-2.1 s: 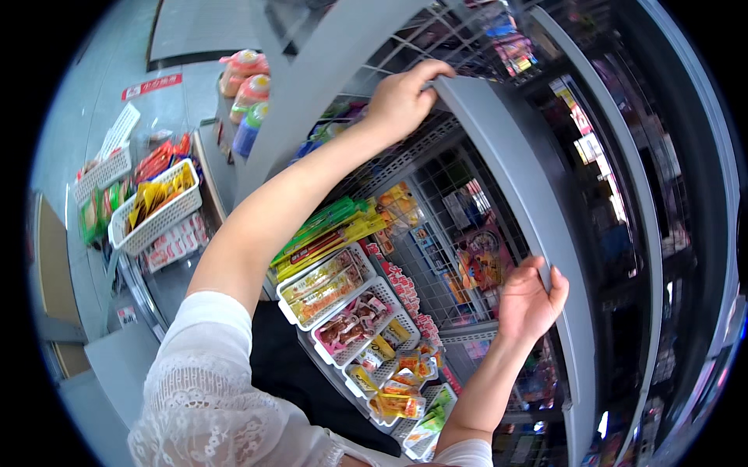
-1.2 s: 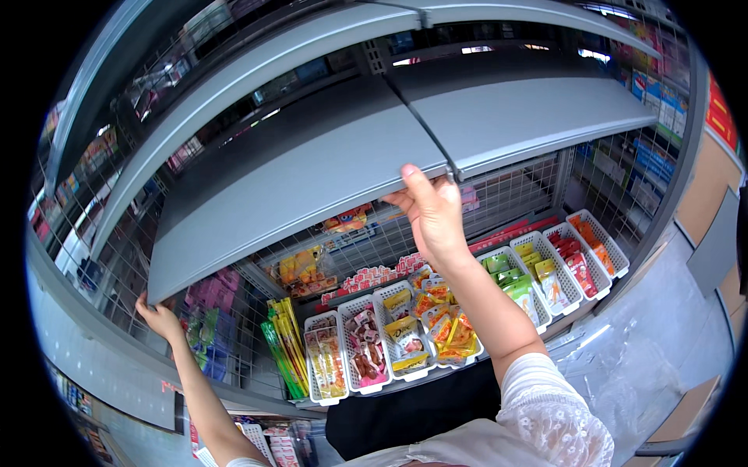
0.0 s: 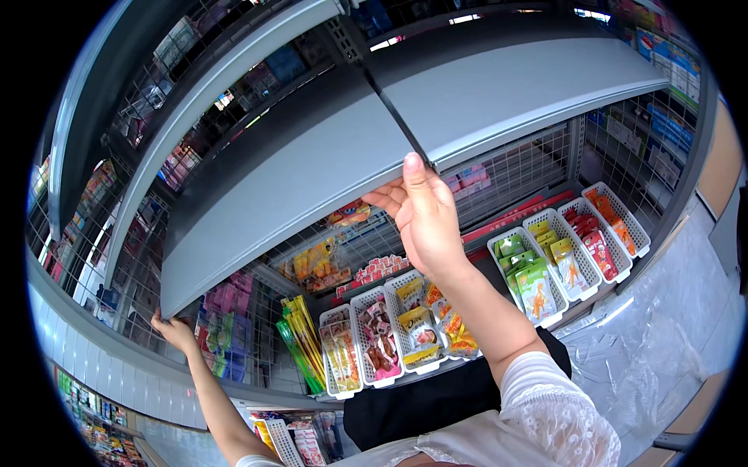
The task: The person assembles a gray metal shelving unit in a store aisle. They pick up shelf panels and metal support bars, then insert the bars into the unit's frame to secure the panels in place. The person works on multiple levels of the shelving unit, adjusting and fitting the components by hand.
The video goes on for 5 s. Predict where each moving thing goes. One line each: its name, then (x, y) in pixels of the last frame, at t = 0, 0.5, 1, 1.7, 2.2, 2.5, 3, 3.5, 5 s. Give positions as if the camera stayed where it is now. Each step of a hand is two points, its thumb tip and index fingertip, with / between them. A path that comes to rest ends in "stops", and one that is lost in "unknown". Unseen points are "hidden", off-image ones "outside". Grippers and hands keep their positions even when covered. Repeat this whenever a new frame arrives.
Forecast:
gray metal shelf panel: (284, 175) (284, 171) (284, 174) (284, 171) (284, 177) (277, 178) (274, 182) (269, 179) (173, 267)
left hand: (168, 314)/(160, 308) (170, 314)/(161, 308) (165, 314)/(157, 309) (162, 316)/(154, 310) (167, 315)/(158, 308) (163, 313)/(157, 311) (162, 319)/(150, 314) (173, 310)/(171, 307) (179, 301)/(179, 297)
right hand: (424, 153)/(381, 162) (421, 153)/(376, 159) (388, 165)/(376, 158) (383, 157)/(374, 155) (421, 163)/(380, 168) (423, 164)/(378, 171) (360, 193)/(349, 184) (192, 311)/(172, 305) (183, 291)/(165, 293)

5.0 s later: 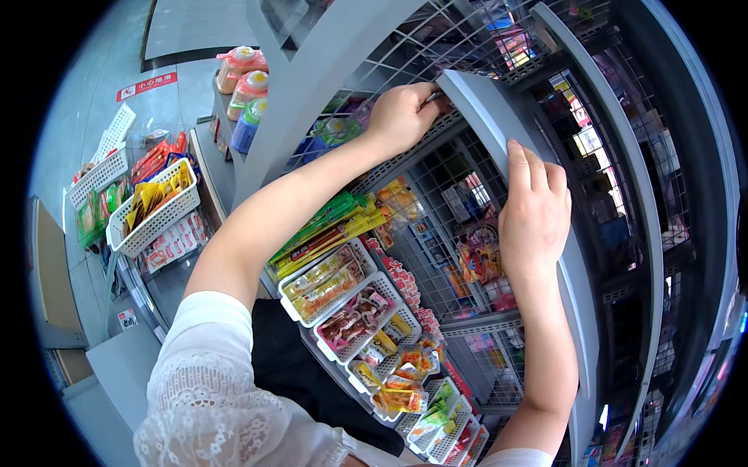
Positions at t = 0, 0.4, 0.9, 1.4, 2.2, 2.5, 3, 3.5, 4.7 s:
gray metal shelf panel: (543, 169) (532, 173) (533, 171) (529, 155) (527, 168) (532, 160) (520, 158) (561, 218) (579, 294)
left hand: (442, 101)/(441, 98) (430, 83)/(439, 74) (431, 90)/(432, 76) (428, 87)/(421, 81) (423, 93)/(424, 83) (429, 94)/(427, 86) (424, 90)/(425, 84) (413, 101)/(458, 90) (545, 282)/(575, 287)
right hand: (518, 183)/(521, 145) (503, 181)/(505, 147) (505, 176)/(506, 145) (511, 176)/(508, 138) (501, 183)/(500, 147) (515, 180)/(512, 140) (503, 179)/(500, 143) (491, 189)/(499, 156) (559, 353)/(565, 356)

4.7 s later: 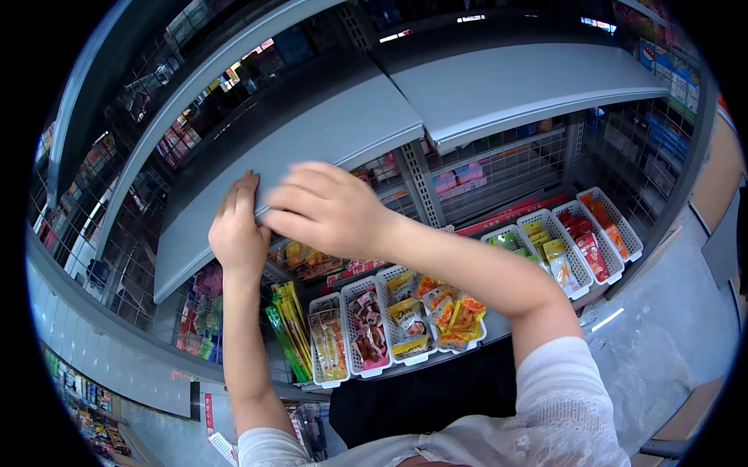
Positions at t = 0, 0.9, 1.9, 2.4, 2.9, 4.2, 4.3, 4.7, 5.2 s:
gray metal shelf panel: (280, 146) (290, 144) (296, 143) (296, 143) (291, 145) (296, 156) (295, 163) (253, 141) (283, 156)
gray metal support bar: hidden (392, 110) (400, 110) (395, 105) (389, 101) (391, 115) (389, 115) (360, 120) (383, 121)
left hand: (251, 214)/(251, 176) (241, 216)/(247, 178) (243, 225)/(246, 183) (239, 222)/(243, 183) (229, 215)/(229, 190) (239, 217)/(240, 204) (234, 220)/(231, 208) (188, 228)/(186, 214) (216, 225)/(221, 206)
right hand: (291, 220)/(286, 216) (373, 161)/(382, 154) (407, 150)/(412, 142) (389, 159)/(398, 148) (378, 162)/(384, 153) (403, 159)/(405, 140) (400, 158)/(401, 136) (357, 164)/(362, 147) (385, 149)/(389, 133)

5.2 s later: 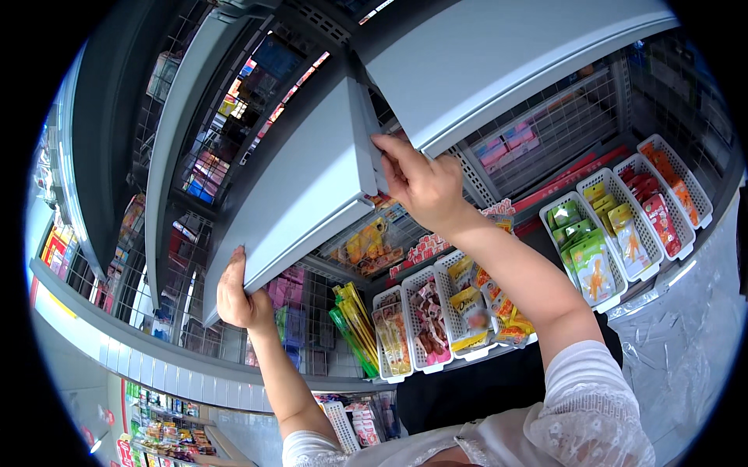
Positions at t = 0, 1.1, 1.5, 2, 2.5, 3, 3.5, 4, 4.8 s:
gray metal shelf panel: (286, 187) (293, 174) (298, 173) (305, 177) (308, 174) (245, 229) (225, 272) (222, 276) (222, 281)
gray metal support bar: (369, 126) (376, 106) (379, 108) (381, 108) (384, 107) hidden hidden hidden hidden
left hand: (241, 271)/(238, 255) (251, 261)/(245, 232) (256, 259)/(252, 236) (259, 257)/(257, 240) (264, 256)/(262, 237) (260, 274)/(246, 262) (217, 308)/(206, 308) (220, 308)/(209, 305) (223, 313)/(215, 308)
right hand: (383, 157)/(378, 140) (396, 166)/(389, 120) (402, 162)/(390, 120) (423, 165)/(393, 120) (426, 165)/(409, 128) (308, 232)/(266, 226) (301, 226)/(255, 227) (304, 222)/(260, 218) (227, 262)/(236, 210)

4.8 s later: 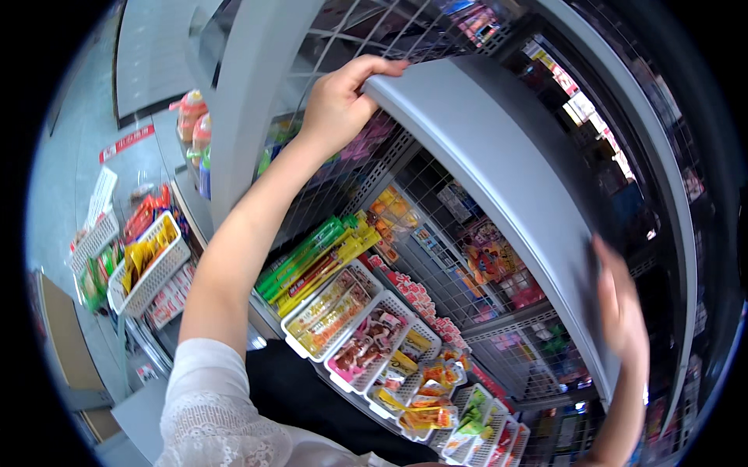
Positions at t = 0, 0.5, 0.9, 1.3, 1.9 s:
gray metal shelf panel: (526, 169) (512, 172) (536, 219) (539, 234) (544, 252)
left hand: (381, 84)/(397, 71) (361, 100)/(392, 70) (402, 82)/(389, 70) (426, 48)/(403, 53) (399, 49)/(385, 46)
right hand: (604, 275)/(605, 243) (512, 110)/(519, 110) (615, 262)/(622, 257) (608, 312)/(616, 290) (617, 339)/(621, 325)

